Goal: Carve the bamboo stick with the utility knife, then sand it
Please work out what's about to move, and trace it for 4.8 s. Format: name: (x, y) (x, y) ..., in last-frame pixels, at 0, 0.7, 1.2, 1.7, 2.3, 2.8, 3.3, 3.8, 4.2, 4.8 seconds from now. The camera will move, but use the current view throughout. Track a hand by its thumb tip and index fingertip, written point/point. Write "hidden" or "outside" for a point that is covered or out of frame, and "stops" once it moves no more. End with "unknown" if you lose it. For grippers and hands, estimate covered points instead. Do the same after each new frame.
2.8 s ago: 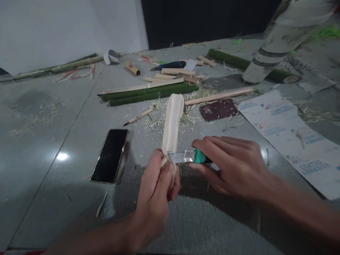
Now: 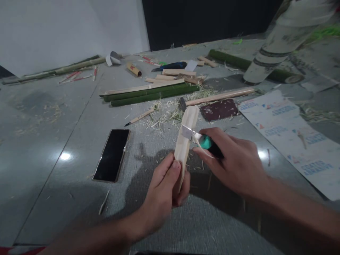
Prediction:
pale carved bamboo stick: (182, 149) (176, 142) (175, 143) (184, 152) (174, 142) (179, 148) (169, 140) (173, 143) (170, 140) (170, 140)
teal and black utility knife: (205, 142) (195, 157) (190, 167) (207, 140) (190, 163) (207, 143) (190, 165) (197, 152) (190, 166) (192, 163)
left hand: (179, 160)/(186, 175) (171, 151)/(177, 171) (171, 150)/(176, 172) (176, 156)/(186, 179) (169, 150)/(178, 171) (175, 153)/(179, 176) (167, 146)/(172, 164) (170, 151)/(173, 172) (166, 148)/(169, 167) (168, 150)/(173, 162)
right hand: (194, 148)/(199, 140) (185, 164)/(192, 157) (185, 174)/(183, 163) (199, 150)/(198, 139) (186, 171)/(186, 161) (197, 152)/(200, 145) (183, 173)/(185, 163) (193, 159)/(192, 150) (186, 172)/(188, 164) (189, 169)/(190, 158)

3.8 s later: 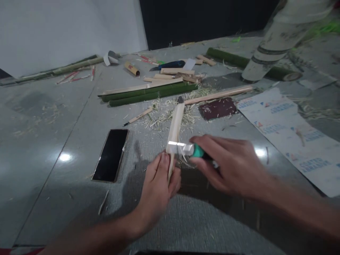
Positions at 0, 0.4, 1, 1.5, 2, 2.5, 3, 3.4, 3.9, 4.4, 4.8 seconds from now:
pale carved bamboo stick: (173, 142) (169, 139) (170, 139) (172, 140) (179, 144) (179, 145) (173, 147) (178, 144) (180, 145) (178, 147) (193, 146)
teal and black utility knife: (197, 151) (190, 164) (192, 162) (196, 153) (206, 141) (208, 143) (227, 130) (214, 139) (216, 144) (218, 142) (231, 133)
left hand: (169, 150)/(172, 171) (166, 147)/(168, 166) (167, 149)/(172, 161) (170, 150)/(172, 170) (173, 152)/(174, 169) (172, 151)/(174, 170) (173, 152)/(178, 161) (179, 153)/(178, 168) (177, 155)/(178, 174) (176, 152)/(184, 167) (192, 167)/(190, 164)
right hand: (193, 158)/(192, 149) (185, 171)/(187, 163) (188, 168)/(190, 157) (190, 160)/(192, 150) (199, 148)/(199, 138) (198, 147)/(198, 139) (213, 132)/(212, 125) (201, 141)/(201, 139) (202, 142)/(204, 145) (201, 144)/(213, 154) (206, 137)/(204, 113)

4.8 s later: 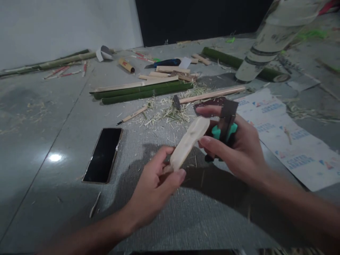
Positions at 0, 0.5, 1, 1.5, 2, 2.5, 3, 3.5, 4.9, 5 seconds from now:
pale carved bamboo stick: (186, 145) (185, 148) (185, 147) (185, 146) (180, 144) (174, 127) (165, 124) (168, 124) stops
teal and black utility knife: (223, 132) (222, 135) (218, 137) (223, 130) (224, 133) (216, 131) (186, 148) stops
left hand: (185, 166)/(183, 163) (180, 163)/(181, 161) (177, 169)/(182, 160) (176, 169)/(178, 150) (173, 155)/(167, 159) (166, 148)/(172, 145) (165, 146)/(165, 136) (166, 147)/(171, 145) (168, 149)/(173, 149) (168, 149)/(174, 152)
right hand: (199, 136)/(197, 111) (190, 144)/(196, 128) (191, 147)/(191, 123) (195, 135)/(198, 113) (192, 140)/(199, 122) (199, 134)/(205, 110) (185, 152)/(181, 148) stops

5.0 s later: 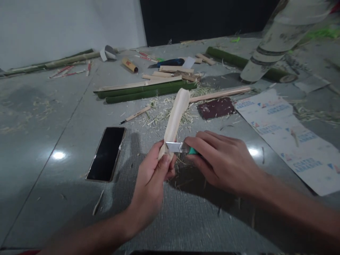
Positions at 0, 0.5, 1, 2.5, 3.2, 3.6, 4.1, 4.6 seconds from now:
pale carved bamboo stick: (173, 125) (176, 132) (170, 125) (170, 132) (169, 145) (169, 145) (169, 145) (172, 142)
teal and black utility knife: (192, 150) (206, 130) (192, 153) (196, 149) (195, 150) (187, 162) (187, 165) (192, 159)
left hand: (172, 149)/(177, 152) (174, 153)/(180, 153) (170, 149)/(174, 147) (173, 149)/(167, 167) (172, 154)/(180, 172) (167, 150)/(178, 159) (166, 149)/(175, 159) (171, 151)/(172, 176)
right hand: (189, 154)/(187, 148) (204, 134)/(200, 127) (189, 157)/(185, 152) (193, 154)/(188, 149) (191, 156)/(187, 150) (183, 168)/(180, 162) (185, 170)/(182, 163) (187, 164)/(187, 156)

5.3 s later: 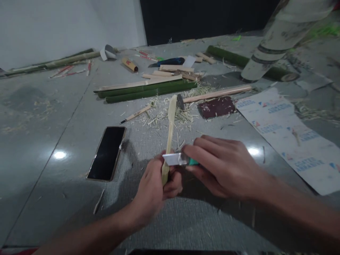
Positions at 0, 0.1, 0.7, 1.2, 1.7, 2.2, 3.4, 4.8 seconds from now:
pale carved bamboo stick: (169, 140) (168, 140) (175, 143) (177, 146) (176, 143) (178, 144) (182, 144) (181, 145)
teal and black utility knife: (191, 160) (188, 167) (197, 154) (205, 142) (204, 153) (210, 138) (213, 139) (228, 128)
left hand: (168, 152)/(174, 172) (168, 151)/(174, 164) (172, 152)/(171, 178) (174, 154)/(176, 178) (172, 151)/(174, 175) (173, 151)/(176, 174) (175, 153)/(171, 178) (183, 160)/(185, 150)
right hand: (188, 163)/(185, 156) (184, 170)/(182, 163) (194, 157)/(192, 150) (200, 148)/(197, 142) (198, 162)/(193, 150) (213, 137)/(201, 136) (217, 139)/(205, 137) (214, 124)/(211, 127)

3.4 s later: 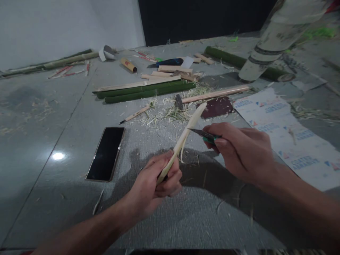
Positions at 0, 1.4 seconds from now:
teal and black utility knife: (211, 138) (226, 128)
left hand: (174, 153)/(170, 177) (182, 160)/(184, 150)
right hand: (215, 139)/(203, 137) (212, 123)/(209, 127)

